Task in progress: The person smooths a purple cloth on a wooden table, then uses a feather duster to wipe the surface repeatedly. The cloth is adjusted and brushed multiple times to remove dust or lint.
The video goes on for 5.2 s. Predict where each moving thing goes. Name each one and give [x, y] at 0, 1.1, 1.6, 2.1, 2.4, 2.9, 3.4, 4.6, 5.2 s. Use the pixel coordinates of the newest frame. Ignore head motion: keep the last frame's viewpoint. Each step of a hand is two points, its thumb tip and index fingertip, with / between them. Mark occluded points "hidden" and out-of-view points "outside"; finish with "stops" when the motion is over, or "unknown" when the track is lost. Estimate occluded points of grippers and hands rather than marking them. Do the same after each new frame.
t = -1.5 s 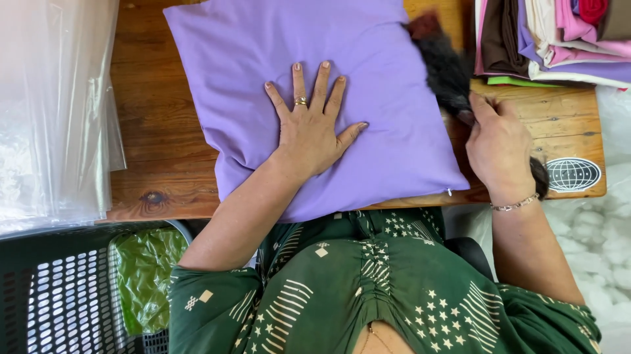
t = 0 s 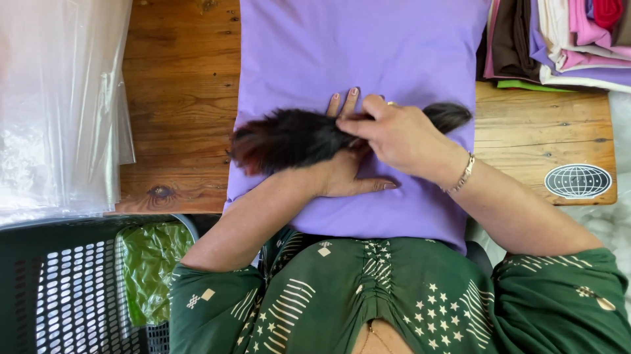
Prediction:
purple cushion: [355, 110] [355, 110] [356, 110] [354, 112] [356, 108] [354, 110] [363, 115] [376, 92] [342, 103]
black and red feather duster: [335, 134] [349, 138] [411, 104] [501, 92] [526, 121] [452, 110] [472, 97] [485, 22] [433, 79]
left hand: [395, 187]/[390, 122] [394, 186]/[389, 125] [397, 182]/[396, 117] [393, 157]/[377, 105] [367, 117]/[323, 73] [415, 167]/[375, 100] [395, 139]/[397, 113] [365, 106]/[371, 86] [228, 75]/[277, 66]
right hand: [372, 128]/[349, 119] [389, 139]/[365, 121] [445, 143]/[431, 103] [519, 122]/[520, 94] [541, 148]/[550, 120] [445, 148]/[455, 160] [444, 131]/[446, 130] [442, 22]/[472, 30] [430, 106]/[453, 84]

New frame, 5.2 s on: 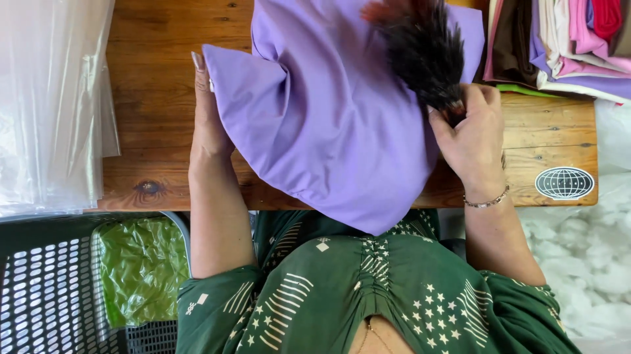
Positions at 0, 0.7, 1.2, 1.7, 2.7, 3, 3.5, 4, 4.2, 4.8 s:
purple cushion: [350, 103] [381, 110] [377, 106] [382, 109] stops
black and red feather duster: [439, 84] [544, 39] [417, 105] [417, 128] [357, 121] [415, 45] [455, 40] [446, 74] [397, 137] [420, 127]
left hand: [240, 68]/[286, 61] [261, 150]/[265, 133] [404, 179]/[387, 125] [411, 180]/[410, 137] [404, 177]/[398, 140] [408, 178]/[409, 126] [408, 180]/[409, 128] [409, 178]/[409, 128] [408, 179]/[402, 137] [407, 178]/[399, 138]
right hand: [434, 110]/[458, 90] [509, 59]/[537, 54] [445, 125]/[436, 97] [463, 133]/[443, 110] [390, 126]/[366, 111] [438, 68]/[424, 44] [472, 74]/[462, 46] [468, 102]/[459, 75] [429, 148]/[412, 124] [449, 146]/[436, 120]

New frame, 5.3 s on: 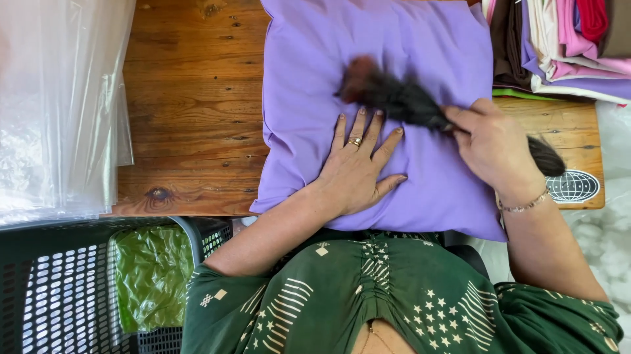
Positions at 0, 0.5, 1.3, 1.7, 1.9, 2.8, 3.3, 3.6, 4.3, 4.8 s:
purple cushion: [379, 114] [376, 112] [376, 112] [379, 114] [377, 114] [324, 110] [332, 106] [329, 110] [341, 112] [342, 106]
black and red feather duster: [431, 110] [405, 101] [410, 127] [449, 107] [440, 139] [401, 130] [477, 98] [481, 92] [403, 139] [400, 97]
left hand: [406, 178]/[399, 130] [404, 177]/[397, 133] [405, 177]/[397, 134] [406, 177]/[401, 128] [402, 174]/[390, 143] [385, 148]/[355, 100] [360, 153]/[370, 160] [411, 169]/[370, 107] [348, 170]/[347, 145] [357, 162]/[332, 102]
right hand: [458, 132]/[443, 109] [430, 117]/[415, 99] [438, 136]/[421, 120] [472, 130]/[463, 107] [465, 151]/[452, 132] [434, 144]/[416, 123] [496, 112]/[491, 83] [498, 107]/[499, 79] [444, 142]/[421, 125] [439, 126]/[425, 96]

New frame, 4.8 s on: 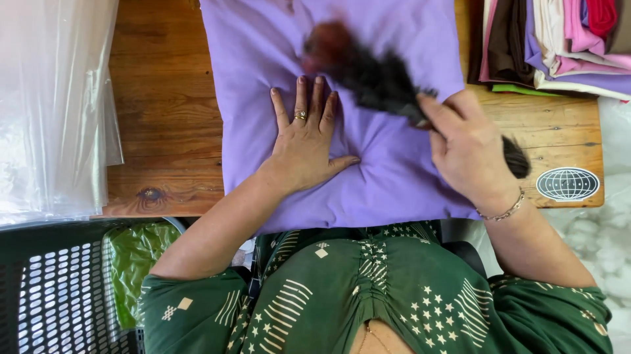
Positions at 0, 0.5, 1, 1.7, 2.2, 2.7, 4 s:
purple cushion: [341, 103] [342, 105] [342, 106] [342, 108] [361, 102] [374, 100] [402, 112]
black and red feather duster: [402, 96] [472, 60] [474, 55] [477, 171] [477, 171] [477, 171] hidden
left hand: [357, 161]/[331, 99] [359, 156]/[333, 93] [359, 155]/[333, 94] [359, 157]/[329, 101] [372, 124]/[325, 90] [402, 135]/[391, 103] [410, 142]/[393, 84]
right hand: [442, 124]/[427, 94] [485, 100]/[488, 54] [483, 96]/[473, 63] [431, 127]/[452, 126] unknown

